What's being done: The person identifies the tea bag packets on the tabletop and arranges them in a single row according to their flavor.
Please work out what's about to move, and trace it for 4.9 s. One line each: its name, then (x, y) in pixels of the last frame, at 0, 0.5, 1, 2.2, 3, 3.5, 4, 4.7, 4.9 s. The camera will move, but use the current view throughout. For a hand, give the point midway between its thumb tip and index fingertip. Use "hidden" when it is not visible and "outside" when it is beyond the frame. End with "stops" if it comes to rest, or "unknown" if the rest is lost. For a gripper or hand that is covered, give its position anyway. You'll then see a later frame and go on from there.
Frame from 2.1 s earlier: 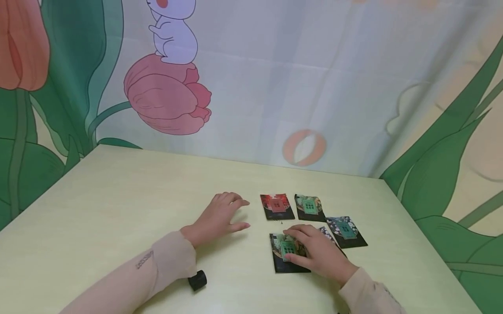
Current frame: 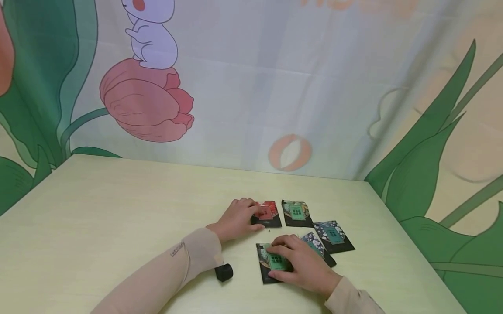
red tea packet: (265, 214) (264, 214) (260, 216) (247, 217) (239, 221) (234, 224) (227, 229) (218, 235) (215, 239)
left hand: (264, 215) (262, 216) (258, 217) (245, 220) (239, 222) (233, 225) (227, 229) (218, 236) (216, 239)

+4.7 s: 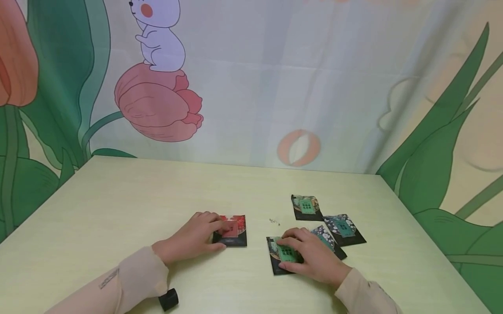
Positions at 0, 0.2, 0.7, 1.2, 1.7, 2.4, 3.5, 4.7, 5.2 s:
red tea packet: (229, 230) (227, 233) (221, 238) stops
green tea packet: (287, 255) (287, 255) (287, 255) (287, 255) (287, 254) (281, 249) (272, 242) (256, 239) (256, 239)
left hand: (229, 231) (227, 233) (222, 238) stops
right hand: (275, 244) (275, 245) (275, 245) (275, 244) (274, 245) (269, 240) (259, 233) (246, 231) (247, 229)

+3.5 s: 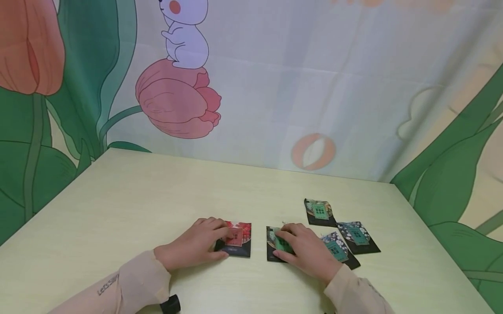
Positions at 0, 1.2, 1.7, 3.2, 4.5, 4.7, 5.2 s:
green tea packet: (284, 244) (269, 241) stops
green tea packet: (320, 213) (320, 213) (320, 213) (319, 210) (317, 212) (315, 212) (309, 215)
right hand: (272, 235) (259, 232) (261, 230) (302, 210) (306, 208) (305, 209) (300, 212)

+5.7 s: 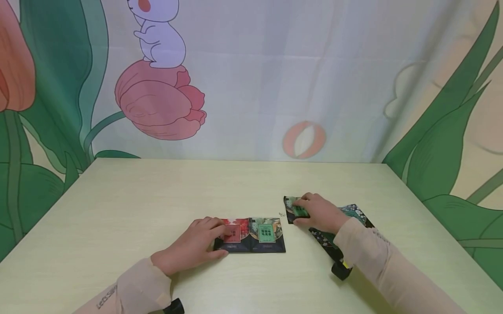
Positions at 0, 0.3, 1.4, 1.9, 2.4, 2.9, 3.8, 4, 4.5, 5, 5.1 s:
green tea packet: (299, 210) (298, 214) (299, 227) (300, 233) stops
blue floral tea packet: (332, 241) (332, 241) hidden hidden hidden (336, 245) (342, 247) (343, 246) (343, 243) (341, 238) (340, 237)
right hand: (290, 208) (289, 212) (289, 225) (289, 231) (294, 227) (319, 234) (327, 240) (329, 239) (329, 236) (327, 231) (326, 231)

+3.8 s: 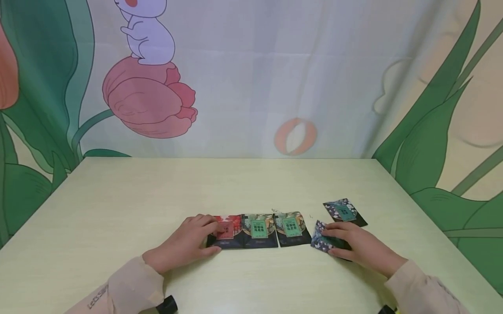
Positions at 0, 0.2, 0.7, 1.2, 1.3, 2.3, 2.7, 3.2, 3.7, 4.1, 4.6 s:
blue floral tea packet: (332, 241) (334, 240) (334, 238) (332, 232) (331, 231) (324, 227) stops
right hand: (319, 235) (320, 234) (321, 231) (318, 226) (318, 226) (313, 219) (310, 217) (309, 216) (309, 216) (314, 211) (325, 204)

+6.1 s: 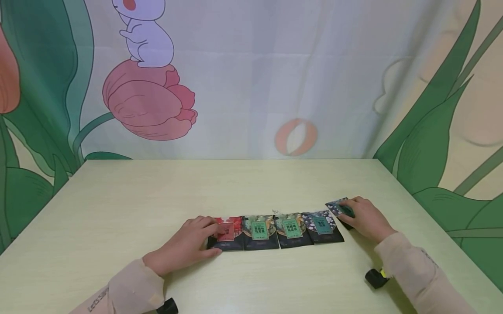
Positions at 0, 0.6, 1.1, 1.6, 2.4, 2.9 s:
blue floral tea packet: (347, 213) (348, 215) (350, 218) (352, 222) stops
right hand: (332, 206) (333, 208) (336, 211) (336, 213) stops

